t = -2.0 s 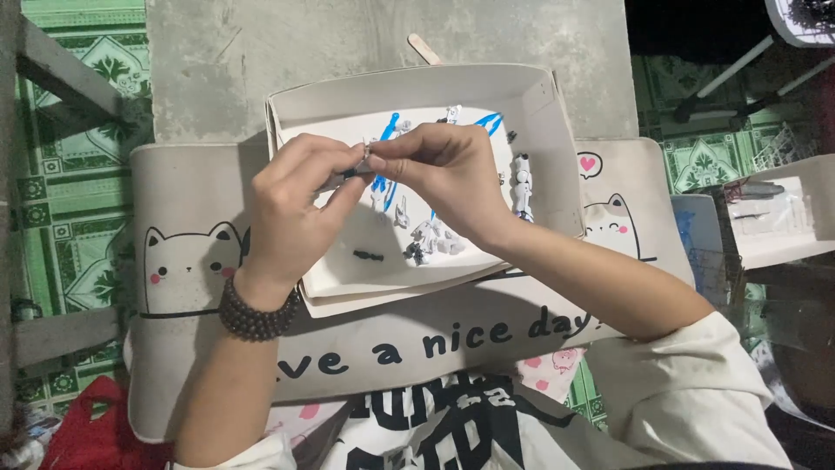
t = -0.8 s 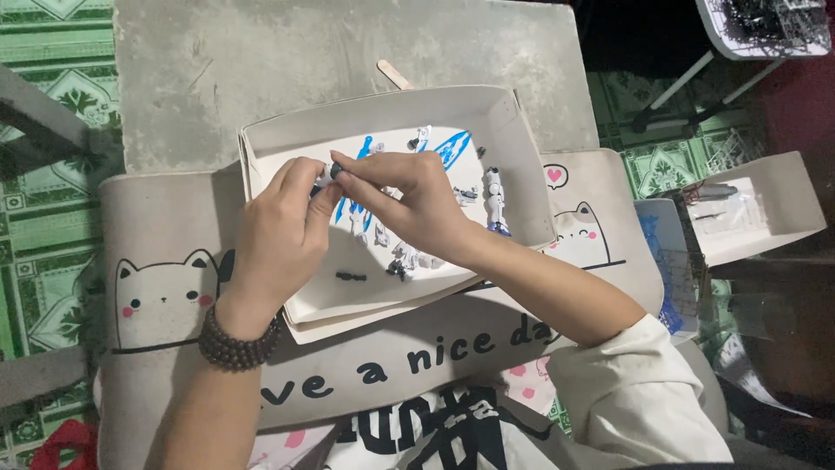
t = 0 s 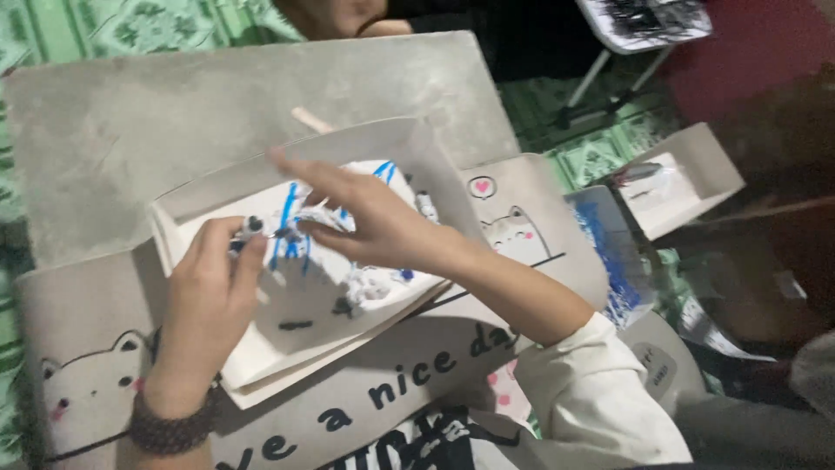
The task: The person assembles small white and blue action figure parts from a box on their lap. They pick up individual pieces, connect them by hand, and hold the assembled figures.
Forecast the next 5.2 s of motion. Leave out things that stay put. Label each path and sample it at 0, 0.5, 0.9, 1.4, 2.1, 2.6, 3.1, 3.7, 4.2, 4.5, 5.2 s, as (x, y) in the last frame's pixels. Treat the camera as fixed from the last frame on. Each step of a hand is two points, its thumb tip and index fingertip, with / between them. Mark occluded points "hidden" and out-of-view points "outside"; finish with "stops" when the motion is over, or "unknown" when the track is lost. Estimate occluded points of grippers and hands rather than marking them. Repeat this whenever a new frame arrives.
white action figure leg with blue foot: (245, 235) (241, 250) (257, 247) (275, 249) (271, 261) (265, 260) (265, 260) (272, 262) (278, 255) (272, 264) (282, 262)
left hand: (264, 239)/(254, 231) (258, 260)/(244, 238) (272, 256)/(259, 235) (285, 261)/(263, 237) (282, 265)/(264, 247) (278, 266)/(254, 269) (278, 267)/(256, 260) (286, 268)/(259, 256) (307, 275)/(278, 242) (294, 281)/(266, 264) (296, 265)/(267, 269)
right hand: (304, 220)/(271, 150) (504, 64)/(498, 18) (467, 102)/(454, 94) (467, 107)/(453, 101) (467, 111)/(453, 102) (473, 114)/(458, 103) (471, 113)/(457, 102) (465, 114)/(449, 104) (466, 111)/(451, 103) (464, 112)/(451, 103) (471, 111)/(455, 100)

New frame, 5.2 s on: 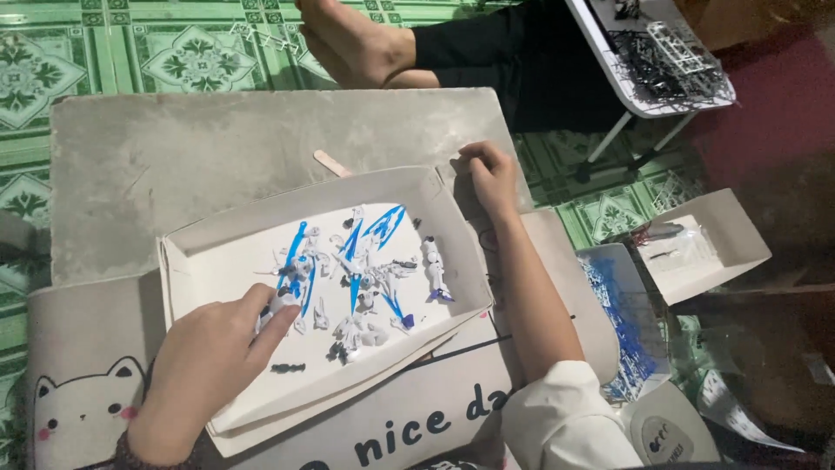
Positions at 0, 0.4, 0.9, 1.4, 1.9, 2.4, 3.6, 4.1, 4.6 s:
white action figure leg with blue foot: (277, 307) (274, 305) (274, 306) (248, 283) (247, 281) (254, 284) (249, 285) (255, 293) (248, 292)
left hand: (290, 312)/(260, 313) (286, 310)/(266, 292) (286, 309)/(263, 308) (248, 290)/(263, 270) (249, 288)/(263, 268) (264, 298)/(266, 277) (259, 303)/(256, 277) (267, 309)/(260, 282) (261, 311)/(252, 279)

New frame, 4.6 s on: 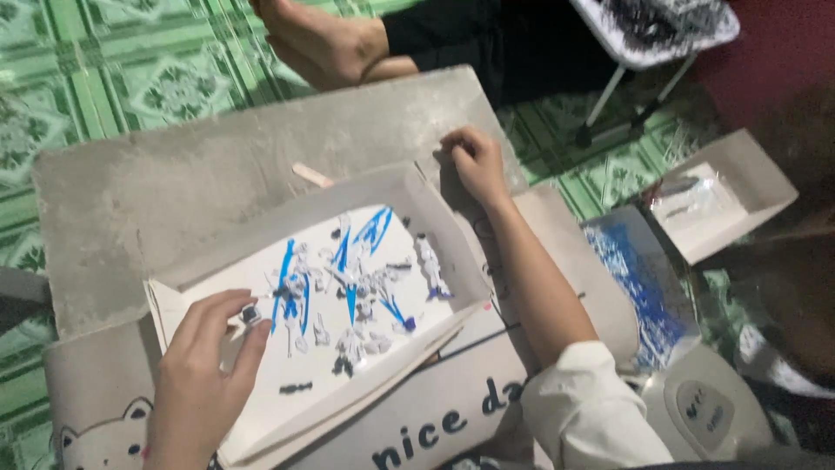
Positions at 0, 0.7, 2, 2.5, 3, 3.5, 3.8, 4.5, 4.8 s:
white action figure leg with blue foot: (248, 316) (248, 312) (255, 311) (258, 310) (258, 308) (234, 297) (234, 310) (203, 322) (210, 327)
white action figure leg with blue foot: (431, 266) (431, 266) (431, 266) (431, 266) (431, 266) (431, 266) (405, 276) (325, 307) (290, 319)
left hand: (264, 332)/(250, 303) (261, 327)/(248, 303) (266, 327)/(247, 300) (270, 325)/(249, 299) (273, 323)/(260, 293) (249, 307)/(239, 280) (252, 321)/(241, 295) (191, 328)/(197, 289) (207, 339)/(190, 291)
right hand: (460, 153)/(445, 145) (460, 151)/(444, 142) (458, 148)/(442, 139) (459, 148)/(443, 141) (457, 142)/(444, 134) (425, 228)/(404, 209) (428, 264)/(406, 236) (319, 304)/(302, 310) (281, 317)/(268, 317)

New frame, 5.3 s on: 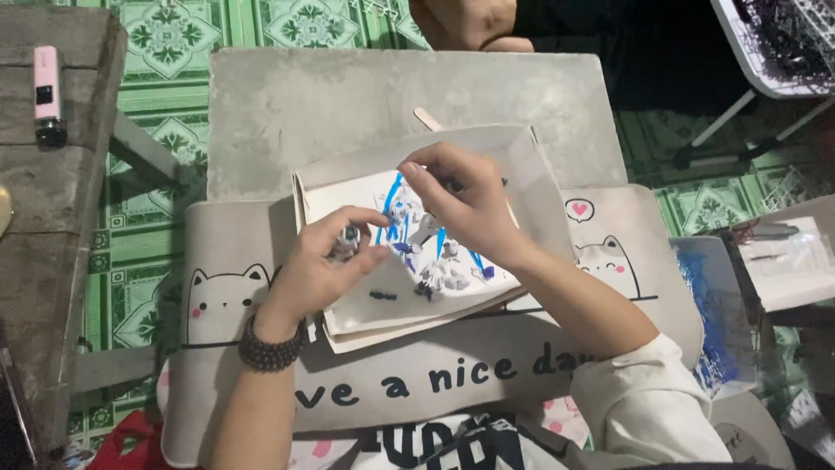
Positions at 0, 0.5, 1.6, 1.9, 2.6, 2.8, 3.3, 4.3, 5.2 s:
white action figure leg with blue foot: (347, 240) (332, 236) (360, 253) (346, 230) (394, 290) (417, 300) (430, 296) (338, 68) (450, 111)
white action figure leg with blue foot: (428, 225) (402, 191) (415, 233) (465, 217) (576, 316) (617, 352) (744, 466) (602, 83) (525, 110)
left hand: (387, 252)/(387, 226) (375, 231)/(373, 225) (383, 264)/(383, 261) (359, 243)/(385, 211) (416, 302)/(423, 276) (445, 311)/(445, 281) (461, 293)/(459, 178) (296, 33)/outside (466, 138)/(473, 96)
right hand: (411, 169)/(402, 172) (401, 211)/(393, 185) (405, 252)/(410, 219) (452, 248)/(449, 210) outside outside outside/(674, 459) (526, 155)/(531, 86) (481, 171)/(500, 101)

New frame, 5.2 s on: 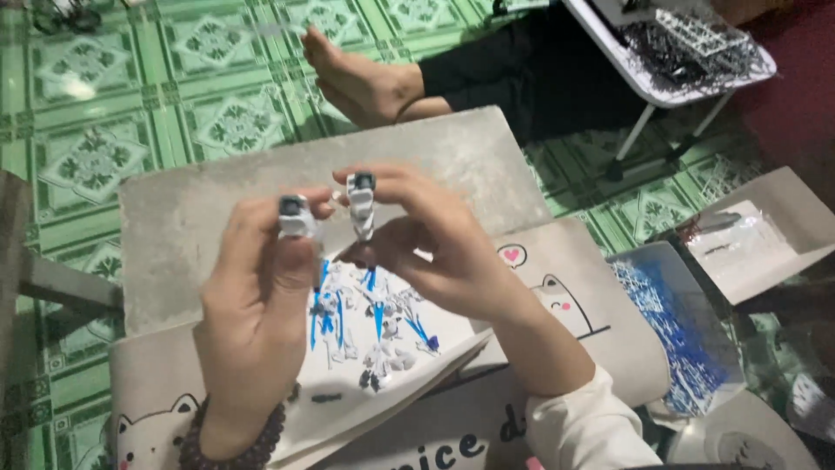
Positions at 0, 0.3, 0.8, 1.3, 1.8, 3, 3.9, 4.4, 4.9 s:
white action figure leg with blue foot: (296, 219) (326, 217) (328, 246) (325, 231) (356, 260) (192, 255) (267, 254) (324, 247) (341, 254)
white action figure leg with blue foot: (361, 205) (353, 227) (357, 247) (349, 216) (388, 253) (360, 212) (297, 237) (342, 241) (359, 252)
left hand: (315, 242)/(322, 197) (341, 244)/(342, 199) (363, 277)/(347, 218) (354, 251)/(344, 212) (376, 287)/(391, 248) (215, 250)/(245, 260) (303, 273)/(266, 233) (337, 272)/(328, 236) (348, 290)/(340, 252)
right hand: (362, 254)/(350, 194) (348, 275)/(337, 237) (357, 286)/(347, 251) (393, 226)/(382, 177) (399, 253)/(385, 234) (364, 259)/(370, 139) (334, 278)/(316, 213) unknown

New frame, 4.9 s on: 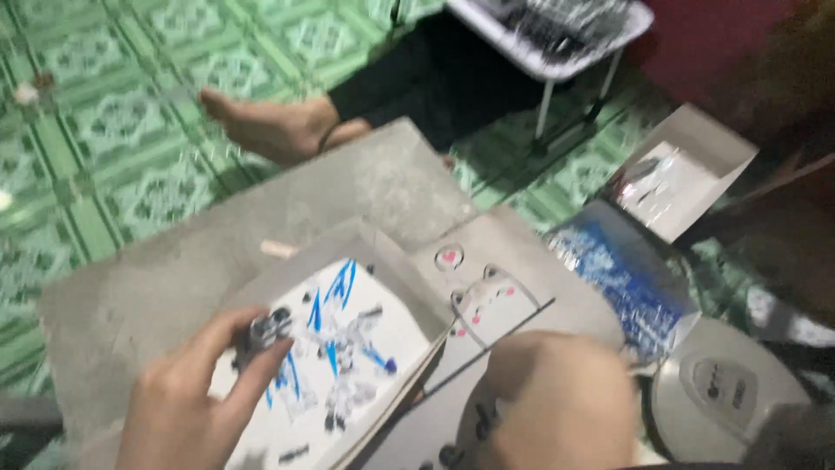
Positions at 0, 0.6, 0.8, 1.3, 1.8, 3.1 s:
white action figure leg with blue foot: (262, 332) (213, 378) (221, 317) (296, 302) (300, 276) (315, 274)
white action figure leg with blue foot: (280, 324) (239, 362) (238, 309) (304, 294) (310, 270) (318, 267)
left hand: (278, 365)/(260, 329) (257, 376)/(220, 340) (225, 351)/(166, 296) (264, 390)/(267, 365) (309, 364)/(303, 307) (361, 401)/(337, 379)
right hand: outside (262, 398)/(224, 369) (263, 341)/(251, 330) (325, 305)/(329, 293) (337, 291)/(342, 279) (343, 282)/(350, 274)

